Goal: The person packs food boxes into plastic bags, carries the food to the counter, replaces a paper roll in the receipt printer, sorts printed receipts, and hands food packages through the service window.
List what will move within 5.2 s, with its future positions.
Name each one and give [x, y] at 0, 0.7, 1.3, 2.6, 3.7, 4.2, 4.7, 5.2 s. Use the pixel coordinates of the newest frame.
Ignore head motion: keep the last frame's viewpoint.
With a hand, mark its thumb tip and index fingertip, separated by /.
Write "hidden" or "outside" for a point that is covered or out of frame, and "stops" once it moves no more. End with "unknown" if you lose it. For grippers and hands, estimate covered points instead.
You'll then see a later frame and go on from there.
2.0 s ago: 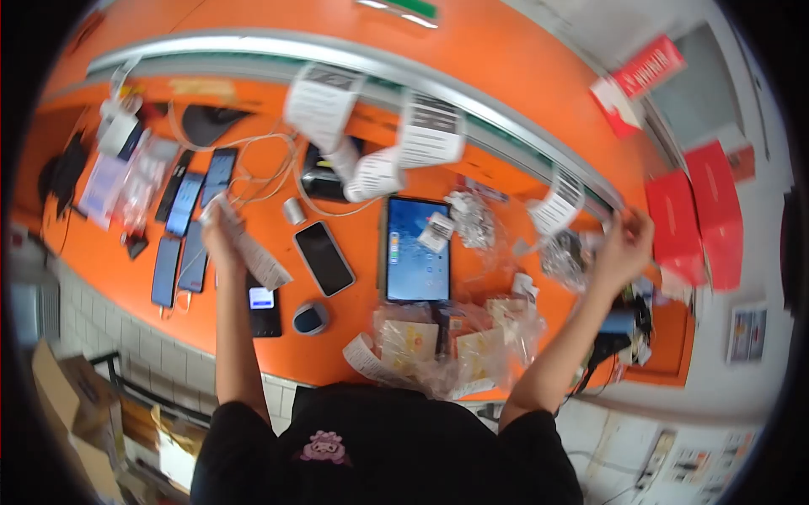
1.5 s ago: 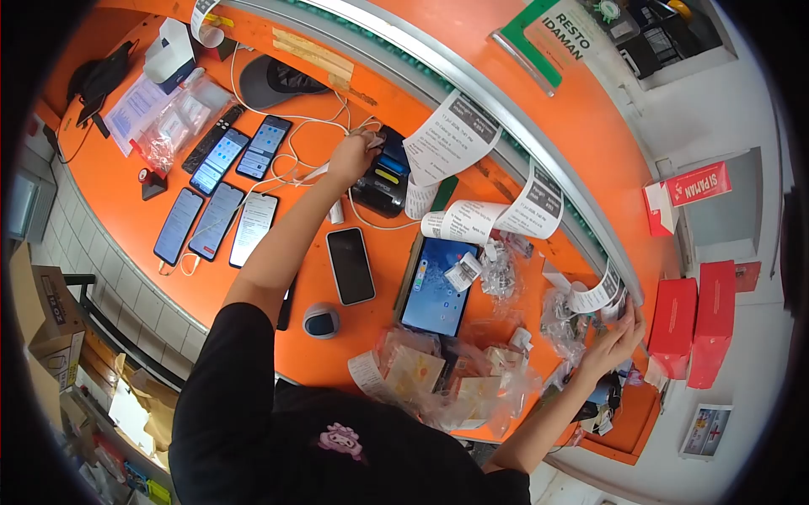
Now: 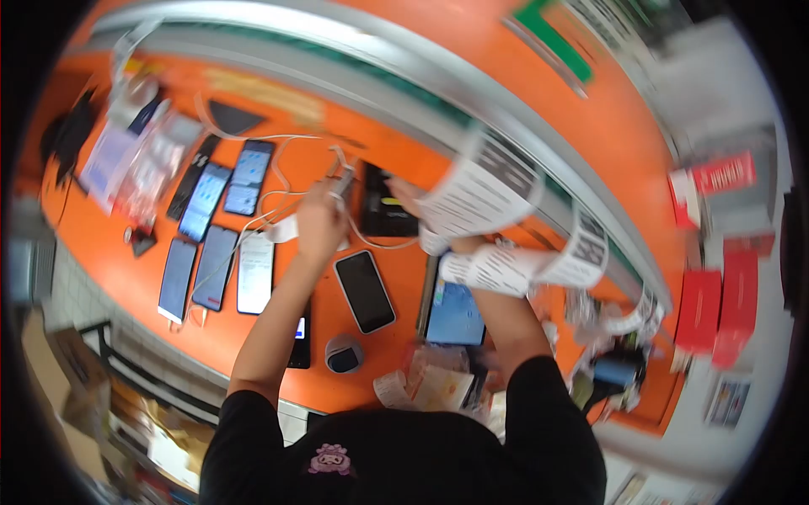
long printed receipt: [288, 226] [296, 262] [308, 305] [520, 310] [529, 339] [396, 306] [364, 243] [372, 229]
white paper roll: hidden hidden hidden [548, 328] [554, 348] [437, 321] [413, 198] [404, 195]
left hand: [340, 206]/[338, 182] [364, 169]/[361, 159] [327, 312]/[318, 286] [517, 319]/[517, 302] [553, 362]/[558, 330] [434, 329]/[430, 295] [397, 191]/[392, 183] [393, 192]/[391, 180]
right hand: [419, 209]/[414, 181] [536, 271]/[536, 257] [589, 245]/[594, 236] [553, 321]/[556, 316] [554, 362]/[567, 342] [459, 330]/[466, 327] [413, 219]/[417, 199] [400, 204]/[400, 177]

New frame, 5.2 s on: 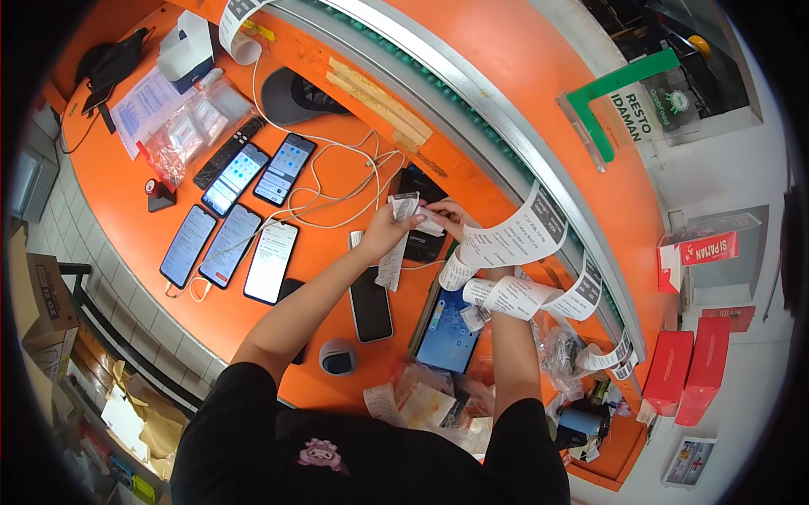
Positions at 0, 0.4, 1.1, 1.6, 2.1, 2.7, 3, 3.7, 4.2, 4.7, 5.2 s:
long printed receipt: [396, 246] [397, 215] [392, 218] [390, 230] [397, 169] [401, 175] [399, 177] [399, 187] [388, 154] [380, 386] [511, 440]
white paper roll: [431, 222] [428, 209] [423, 203] [423, 203] hidden hidden hidden hidden hidden hidden hidden
left hand: [423, 217]/[422, 206] [412, 228]/[405, 204] [409, 231]/[399, 208] [407, 237]/[396, 218] [408, 180]/[402, 167] [412, 189]/[406, 171] [413, 192]/[409, 178] [411, 215]/[413, 184] [387, 175]/[391, 172] [403, 379]/[396, 361] [502, 452]/[505, 442]
right hand: [425, 230]/[430, 205] [427, 220]/[429, 198] [430, 215]/[431, 198] [441, 240]/[436, 218] [425, 244]/[435, 222] [413, 212]/[415, 209] [414, 201]/[416, 198] [424, 204]/[424, 204] [521, 429]/[528, 411] [496, 460]/[498, 453] [498, 461]/[490, 458]

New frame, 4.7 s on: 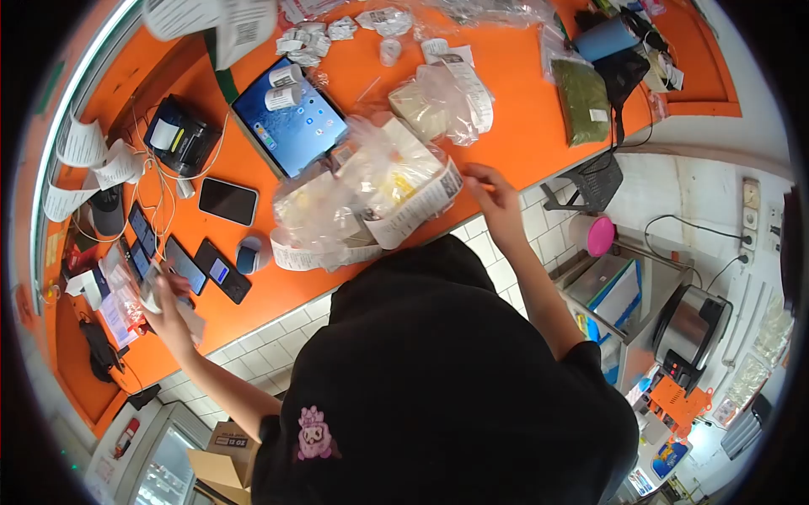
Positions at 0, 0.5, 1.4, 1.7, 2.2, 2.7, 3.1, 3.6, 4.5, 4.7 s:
long printed receipt: [157, 293] [373, 156] [427, 159] [411, 164] [277, 223] [284, 251] [391, 156] [416, 155] [414, 179] [412, 182]
large plastic bag of stacked food boxes: [398, 179] [399, 183] [443, 174] [446, 174] [407, 181] [607, 165] [561, 116] [545, 94] stops
plastic bag with red and cream food box: [440, 101] [440, 101] [440, 101] [440, 101] [440, 101] [440, 101] [451, 85] [423, 140] [424, 156] [422, 157]
plastic bag with cream and yellow food box: [313, 217] [313, 217] [313, 217] [313, 217] [336, 230] [324, 221] [311, 223] stops
left hand: [161, 271]/[165, 260] [395, 180]/[370, 168] [462, 164]/[427, 174] [443, 158]/[407, 179] [314, 225]/[298, 253] [314, 247]/[296, 229] [482, 95]/[463, 71] [428, 163]/[408, 170] [427, 185]/[403, 196] [424, 188]/[403, 199]
right hand: [472, 180]/[470, 167] [480, 178]/[466, 184] [496, 154]/[494, 152] [496, 121]/[497, 109] [440, 188]/[415, 170] [691, 162]/[675, 174] [606, 82]/[595, 99] [457, 99]/[459, 88] [446, 113]/[433, 91] [445, 116]/[429, 93]

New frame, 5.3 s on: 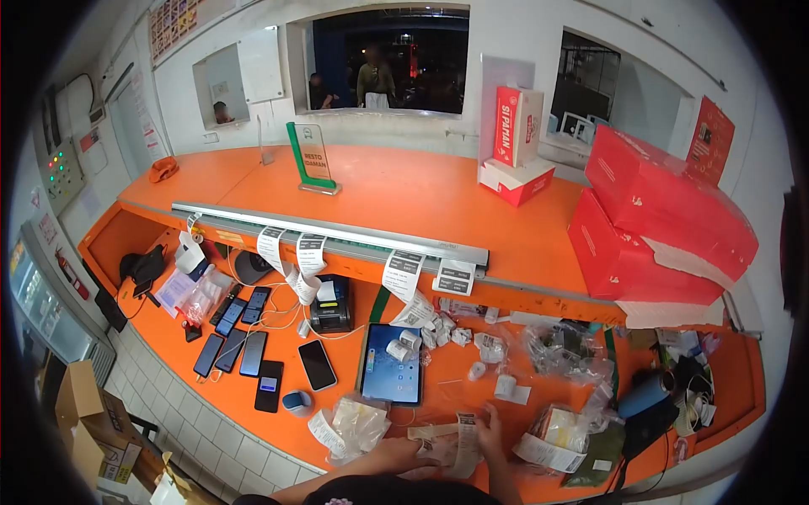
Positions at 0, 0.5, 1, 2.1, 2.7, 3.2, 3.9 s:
long printed receipt: [421, 438] [414, 424] [383, 415] [298, 417] [348, 412] [294, 393] [220, 344]
long printed receipt: hidden hidden hidden hidden [365, 95] [365, 95] [289, 174]
left hand: [438, 462]/[417, 452] [425, 426]/[427, 437] [369, 381]/[380, 362] [307, 377]/[323, 379] [356, 420]/[350, 411] [298, 386]/[310, 396] [243, 350]/[239, 335]
right hand: [478, 420]/[487, 404] [481, 416]/[479, 421] [396, 445]/[394, 435] [567, 431]/[583, 417] [444, 433]/[450, 432] [386, 205]/[397, 195] [303, 174]/[312, 176]

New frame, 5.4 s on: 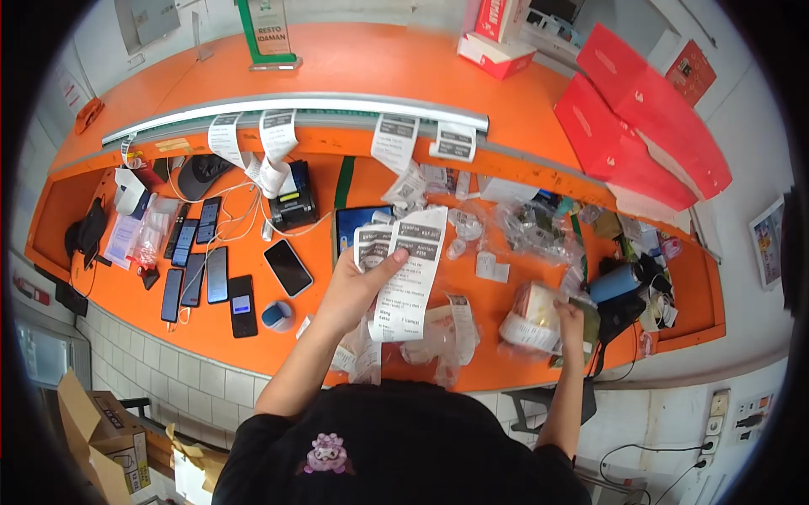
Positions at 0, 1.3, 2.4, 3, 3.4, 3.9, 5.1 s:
long printed receipt: [370, 252] [211, 236] [282, 191] [332, 305] [330, 287] [333, 293] [226, 283]
large plastic bag of stacked food boxes: [533, 319] [364, 12] hidden outside hidden hidden hidden
long printed receipt: [408, 275] [240, 249] [340, 212] [400, 286] [410, 267] [426, 265] [472, 234]
left hand: [401, 252]/[404, 249] [226, 232]/[232, 229] [317, 181]/[327, 183] [356, 326]/[352, 308] [357, 308]/[352, 290] [364, 306]/[362, 296] [242, 275]/[252, 276]
right hand: [558, 306]/[556, 314] [343, 45]/[351, 38] [334, 157]/[327, 142] [479, 230]/[470, 223] [487, 218]/[483, 210] [504, 213]/[497, 206] [478, 188]/[482, 183]

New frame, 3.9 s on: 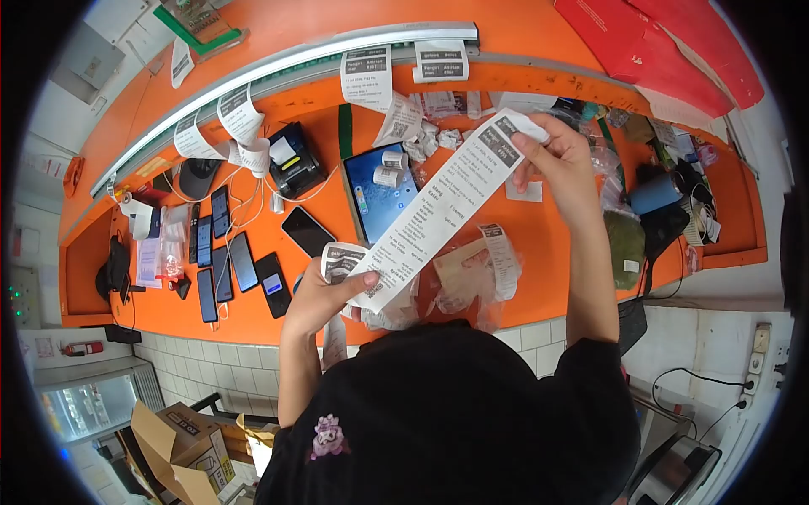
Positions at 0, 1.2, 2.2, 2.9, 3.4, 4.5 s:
long printed receipt: [340, 268] [236, 284] [110, 294] [382, 245] [363, 242] [199, 235]
plastic bag with red and cream food box: [477, 271] [477, 271] [477, 271] [470, 269] [475, 270] [396, 53]
long printed receipt: [442, 208] [503, 160] hidden [521, 219] stops
long printed receipt: [182, 61] [182, 61] [115, 107] [398, 270] [400, 266] [238, 236]
left hand: [376, 276]/[375, 262] [248, 272]/[260, 268] [121, 256]/[113, 246] [410, 260]/[405, 255] [385, 241]/[383, 240] [218, 225]/[218, 219]
right hand: [519, 137]/[510, 127] [478, 112]/[483, 104] [144, 97]/[137, 98] [485, 287]/[470, 266] [490, 288]/[489, 273] [388, 22]/[384, 35]

